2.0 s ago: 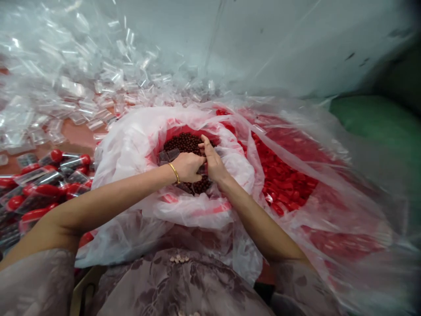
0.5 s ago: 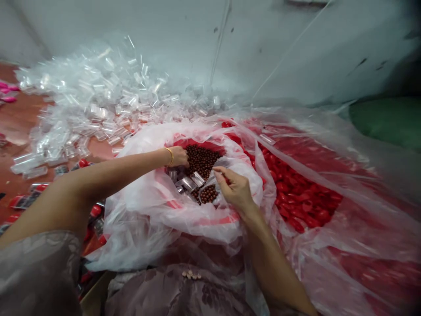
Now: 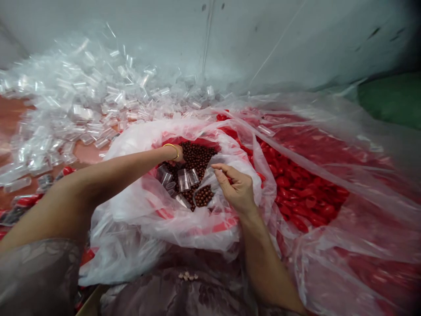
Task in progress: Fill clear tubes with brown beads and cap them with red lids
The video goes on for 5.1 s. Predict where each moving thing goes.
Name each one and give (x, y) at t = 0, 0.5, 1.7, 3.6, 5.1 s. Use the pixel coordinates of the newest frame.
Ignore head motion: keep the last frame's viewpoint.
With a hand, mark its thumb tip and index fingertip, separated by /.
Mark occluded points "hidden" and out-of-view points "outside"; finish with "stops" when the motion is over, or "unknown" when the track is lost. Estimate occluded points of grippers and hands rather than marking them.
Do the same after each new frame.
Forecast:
clear plastic tube: (179, 164) (204, 152) (208, 171) (208, 185) hidden
red lid: hidden (236, 169) (222, 167) (217, 182) hidden
left hand: (187, 164)/(186, 165) (206, 158)/(207, 153) (209, 184)/(204, 182) (219, 197)/(212, 197) (134, 176)/(144, 171)
right hand: (216, 171)/(210, 166) (229, 168)/(228, 154) (216, 170)/(212, 164) unknown

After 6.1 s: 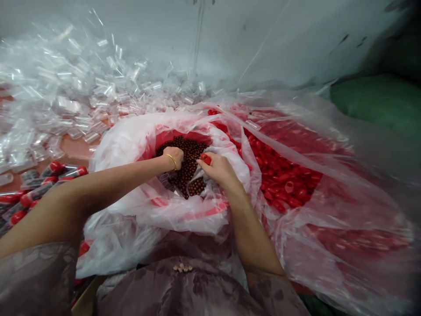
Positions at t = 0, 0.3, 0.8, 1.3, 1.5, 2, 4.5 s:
clear plastic tube: hidden (188, 160) (196, 148) (195, 154) (196, 156) (194, 156) (70, 175)
red lid: (206, 160) (208, 156) (220, 147) (208, 151) (210, 153) (203, 151) (79, 172)
left hand: (178, 167)/(178, 161) (181, 164)/(187, 164) (198, 155)/(197, 148) (202, 164)/(198, 156) (201, 166)/(200, 158) (203, 165)/(199, 159) (99, 171)/(102, 163)
right hand: (198, 160)/(201, 163) (200, 156)/(202, 158) (215, 144)/(210, 149) (211, 146)/(204, 148) (213, 146)/(204, 146) (202, 154)/(200, 147) (271, 162)/(272, 161)

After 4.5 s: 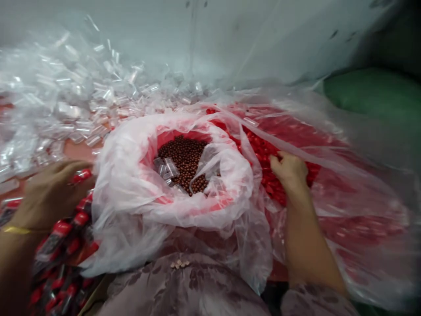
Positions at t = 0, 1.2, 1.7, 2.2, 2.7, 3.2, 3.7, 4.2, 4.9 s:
clear plastic tube: hidden (172, 163) (193, 156) (197, 154) (199, 153) (192, 148) (193, 159) (192, 158) (194, 162)
red lid: hidden (181, 162) (205, 148) (189, 178) (206, 159) (211, 154) (203, 155) (201, 151) (202, 160)
left hand: (105, 173)/(107, 165) (170, 166)/(171, 165) (183, 154)/(176, 157) (182, 157)/(178, 159) (204, 161)/(203, 159) (195, 155)/(196, 145) (203, 170)/(204, 160) (204, 164)/(198, 162) (206, 170)/(197, 167)
right hand: (270, 157)/(271, 157) (185, 165)/(180, 163) (206, 153)/(204, 158) (195, 186)/(184, 182) (201, 163)/(196, 167) (216, 150)/(218, 153) (206, 159)/(205, 157) (210, 156)/(201, 147) (205, 171)/(200, 157)

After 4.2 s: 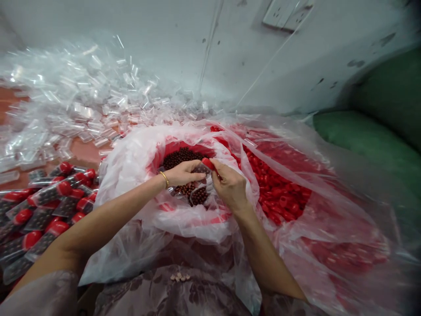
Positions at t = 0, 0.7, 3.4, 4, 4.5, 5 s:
red lid: (208, 164) (210, 173) hidden hidden hidden hidden
clear plastic tube: hidden hidden (172, 178) (188, 169) (205, 160) hidden
red lid: hidden hidden hidden (231, 162) (226, 161) (219, 161)
left hand: (212, 177)/(205, 174) (214, 182)/(204, 178) (174, 176)/(170, 173) (200, 176)/(197, 175) (211, 167)/(210, 161) unknown
right hand: (216, 170)/(209, 160) (211, 183)/(207, 169) unknown

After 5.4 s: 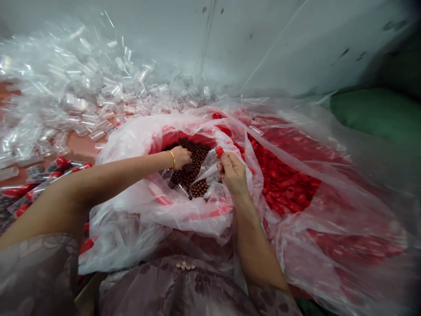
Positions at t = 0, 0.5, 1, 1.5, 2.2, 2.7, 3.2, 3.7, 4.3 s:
clear plastic tube: hidden hidden (206, 160) (199, 150) (201, 161) (200, 159) (199, 159) (198, 157) (195, 162)
red lid: (219, 152) (220, 151) (222, 150) (224, 150) (217, 164) (216, 155) (207, 157) (204, 155) (201, 160)
left hand: (182, 168)/(189, 165) (193, 164)/(192, 161) (206, 168)/(210, 167) (203, 158)/(201, 147) (207, 171)/(205, 163) (209, 167)/(206, 163) (206, 164)/(202, 161) (208, 163)/(202, 161) (198, 170)/(194, 168)
right hand: (223, 154)/(217, 159) (225, 154)/(217, 159) (227, 153)/(218, 158) (225, 153)/(219, 155) (208, 166)/(211, 165) (213, 161)/(210, 152) (212, 165)/(206, 147) (209, 166)/(204, 145) (206, 173)/(198, 153)

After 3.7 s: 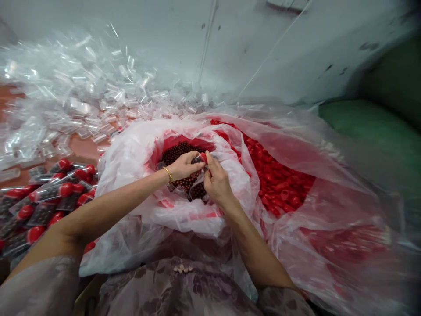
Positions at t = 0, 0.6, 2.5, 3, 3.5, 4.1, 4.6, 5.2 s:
clear plastic tube: hidden hidden (164, 169) (175, 171) (185, 168) (203, 162) (203, 162) (209, 161)
red lid: hidden hidden hidden (209, 154) (214, 151) (218, 160) (212, 156) (219, 156)
left hand: (208, 166)/(202, 164) (199, 173)/(195, 170) (154, 165)/(156, 162) (172, 170)/(172, 170) unknown
right hand: (208, 169)/(204, 149) (206, 175)/(198, 157) unknown

